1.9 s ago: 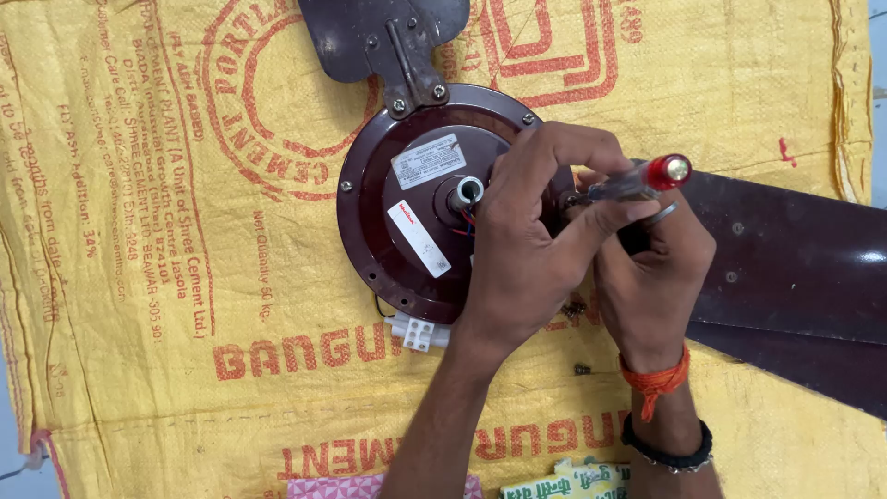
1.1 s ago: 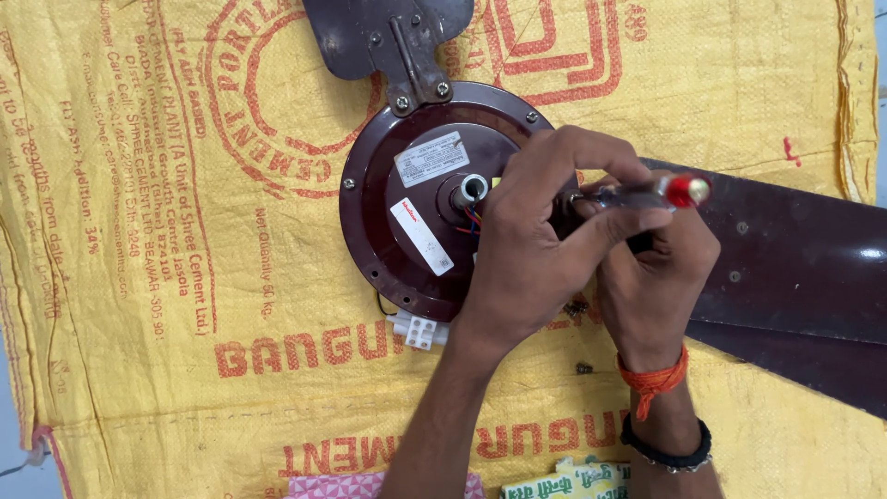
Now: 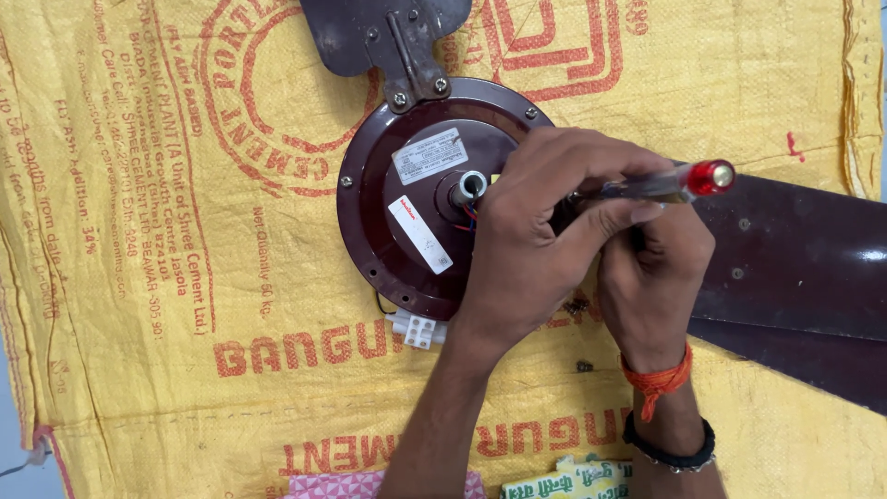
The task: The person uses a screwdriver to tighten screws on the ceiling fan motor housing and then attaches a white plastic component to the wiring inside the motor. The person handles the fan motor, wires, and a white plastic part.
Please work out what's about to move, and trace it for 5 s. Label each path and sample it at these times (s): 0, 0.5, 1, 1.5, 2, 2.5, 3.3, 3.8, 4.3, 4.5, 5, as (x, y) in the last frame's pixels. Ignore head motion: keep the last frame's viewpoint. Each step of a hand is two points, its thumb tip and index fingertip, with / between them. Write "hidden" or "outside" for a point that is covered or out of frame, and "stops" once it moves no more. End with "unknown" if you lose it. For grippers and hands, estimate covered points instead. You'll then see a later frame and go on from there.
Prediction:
clear tester screwdriver with red cap: (654, 186) (674, 198) (648, 175) (750, 168) (754, 173) (751, 166) (760, 167) (766, 167) (702, 265) (645, 261) (702, 267)
dark maroon fan blade: (783, 255) (787, 259) (778, 256) (776, 253) (776, 253) (777, 254) (782, 250) (783, 248) (776, 250) (775, 253) (809, 277)
small metal screw: hidden hidden hidden hidden hidden hidden (595, 170) (610, 263) (624, 352) stops
left hand: (654, 211)/(646, 183) (657, 221)/(665, 188) (645, 189)/(628, 159) (550, 225)/(573, 193) (561, 215)/(566, 197) (559, 201)/(562, 181) (593, 176)/(585, 167) (600, 304)/(603, 296) (607, 191)/(642, 162) (581, 179)/(623, 135) (537, 184)/(563, 164)
right hand: (614, 204)/(611, 207) (612, 204)/(626, 215) (591, 192)/(605, 185) (625, 187)/(624, 173) (632, 190)/(635, 175) (626, 187)/(631, 172) (641, 174)/(644, 165) (661, 172)/(659, 166) (645, 175)/(648, 169) (611, 190)/(614, 181) (662, 179)/(644, 184)

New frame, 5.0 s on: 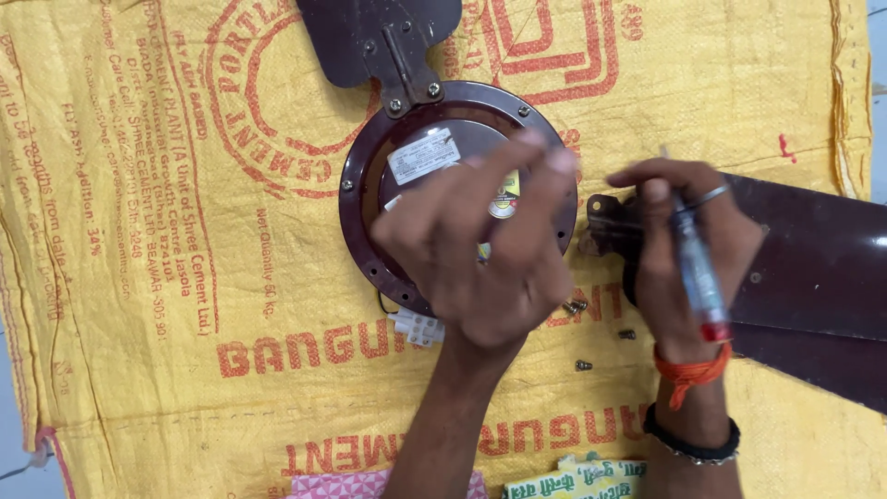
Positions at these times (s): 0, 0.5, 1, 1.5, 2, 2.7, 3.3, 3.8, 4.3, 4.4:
clear tester screwdriver with red cap: (694, 261) (630, 285) (611, 323) (662, 293) (643, 257) (618, 259) (628, 265) (672, 266) (739, 234) (725, 152)
round maroon fan motor housing: (459, 201) (457, 203) (448, 200) (422, 174) (431, 168) (439, 162) (448, 177) (457, 185) stops
dark maroon fan blade: (797, 263) (832, 197) stops
dark maroon fan blade: (377, 28) (372, 21) (460, 8) (741, 157) (757, 167) (774, 243) (786, 270) (789, 274) (785, 272) (785, 268)
left hand: (530, 178)/(554, 157) (495, 144)/(492, 110) (475, 155)/(478, 112) (459, 143)/(443, 110) (443, 143)/(445, 130) (458, 142)/(463, 130) (481, 148)/(489, 125) (511, 147)/(505, 138) (575, 194)/(583, 181) (573, 199)/(593, 188)
right hand: (653, 175)/(636, 181) (594, 199)/(579, 192) (549, 254)/(561, 244) (600, 217)/(596, 214) (585, 210)/(620, 157) (556, 227)/(586, 167) (557, 232)/(588, 197) (630, 192)/(624, 170) (620, 197)/(616, 181) (618, 201)/(632, 173)

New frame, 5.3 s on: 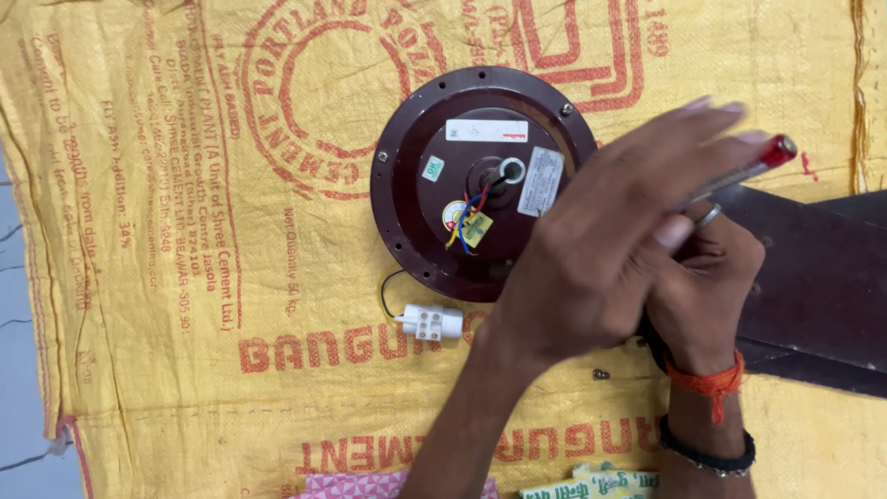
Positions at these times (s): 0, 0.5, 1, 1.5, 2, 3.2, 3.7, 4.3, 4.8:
clear tester screwdriver with red cap: (721, 180) (682, 192) (671, 196) (670, 213) (666, 198) (665, 209) (653, 215) (658, 215) (687, 210)
left hand: (683, 219)/(709, 172) (644, 201)/(661, 179) (653, 226)/(655, 187) (662, 236)/(669, 206) (674, 239)/(654, 186) (669, 242)/(653, 197) (663, 246)/(656, 200) (663, 238)/(660, 208) (665, 238)/(669, 205)
right hand: (636, 206)/(638, 217) (620, 219)/(632, 211) (626, 222)/(641, 244) (637, 222)/(643, 240) (630, 228)/(637, 228) (629, 231)/(631, 225) (633, 232)/(629, 225) (628, 223)/(643, 243) (635, 220)/(638, 212)

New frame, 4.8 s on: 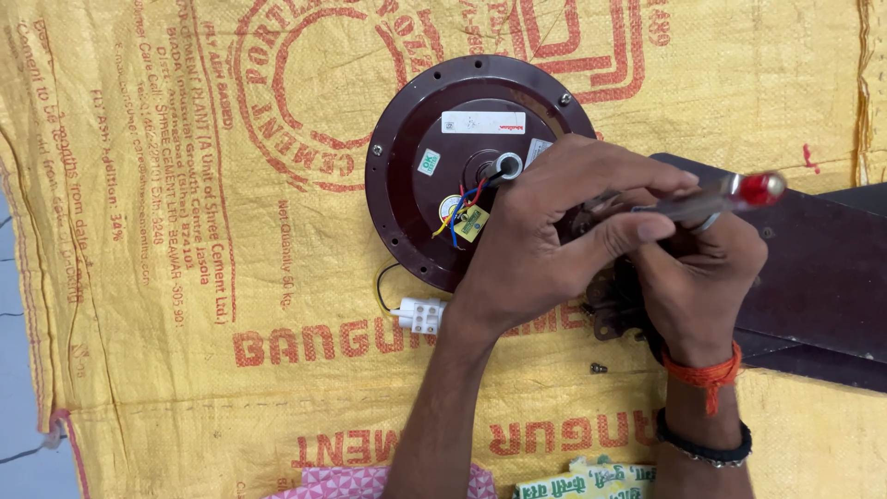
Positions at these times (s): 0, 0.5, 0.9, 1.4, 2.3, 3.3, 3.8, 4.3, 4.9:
clear tester screwdriver with red cap: (686, 205) (679, 195) (675, 205) (663, 215) (650, 213) (659, 223) (633, 203) (659, 189) (659, 194)
dark maroon fan blade: (796, 266) (792, 265) (792, 264) (795, 266) (796, 268) (799, 274) (803, 271) (817, 268) (815, 271)
left hand: (663, 233)/(667, 200) (655, 216)/(669, 189) (659, 225)/(671, 197) (655, 240)/(658, 206) (674, 240)/(641, 210) (674, 258)/(663, 220) (668, 242)/(636, 207) (660, 219)/(660, 183) (652, 216)/(656, 184)
right hand: (633, 215)/(637, 207) (623, 209)/(633, 221) (626, 210)/(636, 221) (627, 225)/(634, 227) (628, 225)/(632, 212) (628, 238)/(623, 233) (620, 235)/(623, 230) (624, 220)/(625, 223) (615, 215)/(618, 212)

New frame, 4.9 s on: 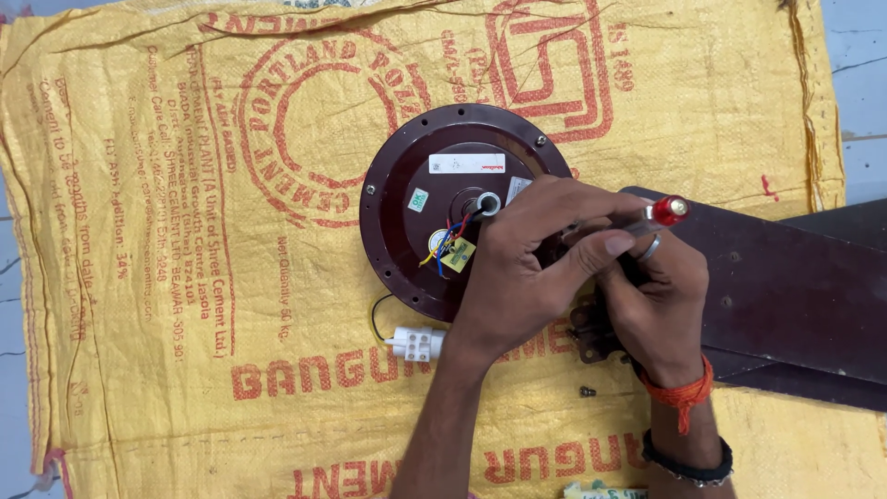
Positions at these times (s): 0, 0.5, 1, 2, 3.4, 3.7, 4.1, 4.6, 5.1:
clear tester screwdriver with red cap: (633, 225) (635, 232) (638, 233) (635, 245) (618, 248) (637, 234) (607, 204) stops
dark maroon fan blade: (776, 291) (770, 288) (769, 290) (764, 289) (758, 288) (760, 287) (761, 284) (751, 289) (735, 286)
small metal screw: hidden hidden hidden hidden hidden hidden hidden (567, 231) (559, 328)
left hand: (627, 244)/(629, 215) (631, 255)/(627, 227) (643, 263)/(632, 229) (646, 269)/(646, 236) (649, 273)/(622, 239) (644, 259)/(647, 225) (625, 234)/(615, 204) (619, 243)/(615, 218) (611, 242)/(632, 208)
right hand: (597, 244)/(599, 241) (600, 252)/(609, 258) (604, 249)/(605, 242) (609, 251)/(614, 248) (593, 245)/(589, 230) (617, 249)/(618, 255) (592, 258)/(590, 227) (595, 256)/(591, 232) (577, 330)/(579, 315)

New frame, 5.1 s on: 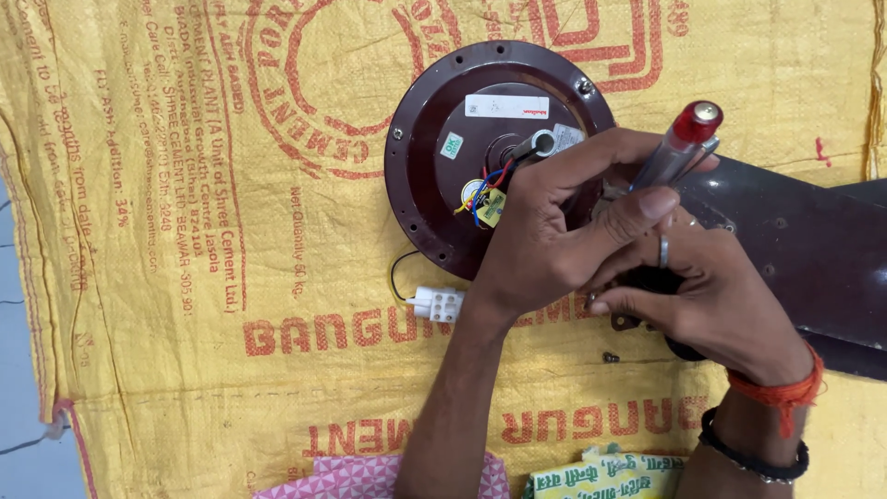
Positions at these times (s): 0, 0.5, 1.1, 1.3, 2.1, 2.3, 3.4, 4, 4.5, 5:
clear tester screwdriver with red cap: (665, 166) (677, 180) (648, 182) (686, 195) (690, 180) (696, 169) (708, 174) (707, 176) (719, 165) (706, 173)
dark maroon fan blade: (807, 255) (822, 262) (831, 257) (845, 257) (847, 287) (846, 290) (835, 298) (847, 301) (851, 297) (837, 294)
small metal screw: (590, 298) (592, 341) stops
left hand: (662, 204)/(686, 167) (685, 228)/(683, 190) (685, 210)/(698, 155) (670, 204)/(691, 134) (664, 170)/(676, 138) (666, 170)/(678, 140) (680, 198)/(696, 161) (684, 191)/(678, 163) (675, 177)/(697, 146) (680, 193)/(699, 155)
right hand: (604, 301)/(606, 285) (633, 220)/(646, 203) (653, 179)/(664, 162) (646, 179)/(661, 168) (652, 189)/(664, 178) (649, 188)/(665, 181) (656, 195)/(660, 195) (655, 196)/(659, 196) (650, 194)/(652, 188) (651, 193)/(653, 203)

